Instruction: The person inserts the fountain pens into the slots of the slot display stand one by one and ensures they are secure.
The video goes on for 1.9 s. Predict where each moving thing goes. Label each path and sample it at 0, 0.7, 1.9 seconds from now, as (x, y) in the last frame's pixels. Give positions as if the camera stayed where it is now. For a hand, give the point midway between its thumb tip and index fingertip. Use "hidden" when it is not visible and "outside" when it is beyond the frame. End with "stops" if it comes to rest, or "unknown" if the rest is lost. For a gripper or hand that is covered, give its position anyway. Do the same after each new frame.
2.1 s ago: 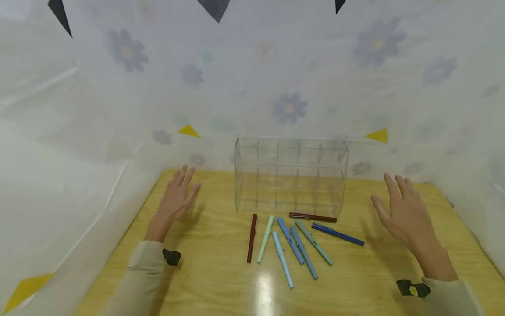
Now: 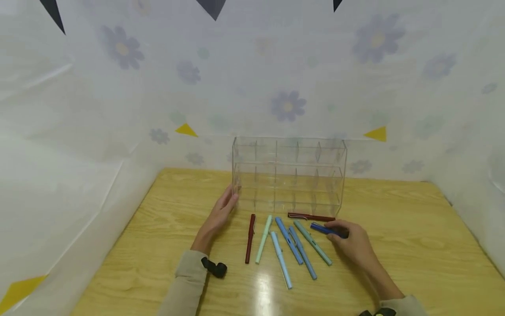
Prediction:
dark blue fountain pen: (336, 233) (331, 220) (304, 178)
right hand: (329, 231) (325, 216) (313, 159)

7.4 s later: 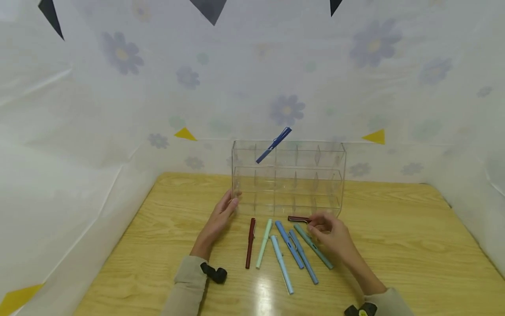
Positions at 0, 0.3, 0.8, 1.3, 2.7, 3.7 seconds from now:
sage green fountain pen: (313, 246) (313, 246) (311, 244) (312, 233) (317, 180) (309, 129)
right hand: (311, 224) (308, 231) (307, 236) (310, 227) (323, 163) (325, 112)

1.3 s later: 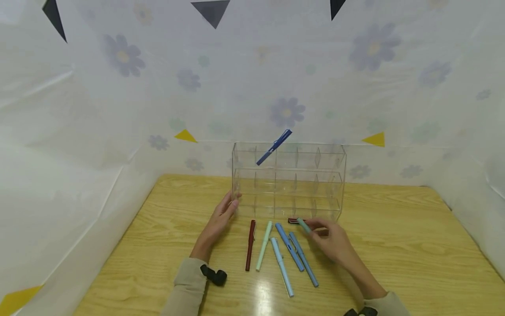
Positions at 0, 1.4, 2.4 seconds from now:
sage green fountain pen: (312, 235) (317, 182) (310, 131)
right hand: (310, 229) (323, 165) (325, 114)

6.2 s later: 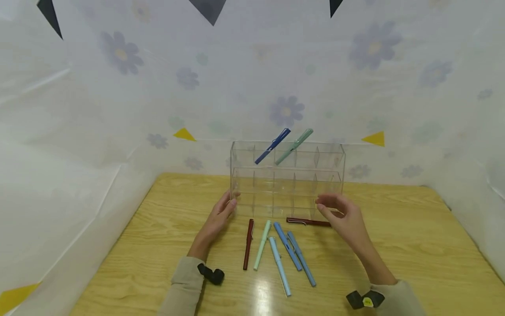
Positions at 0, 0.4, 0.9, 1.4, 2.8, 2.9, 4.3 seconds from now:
dark red fountain pen: (310, 222) (310, 222) (310, 226) (308, 231) (333, 188) (334, 182) (326, 133)
right hand: (321, 202) (313, 215) (310, 225) (309, 229) (338, 170) (341, 165) (344, 116)

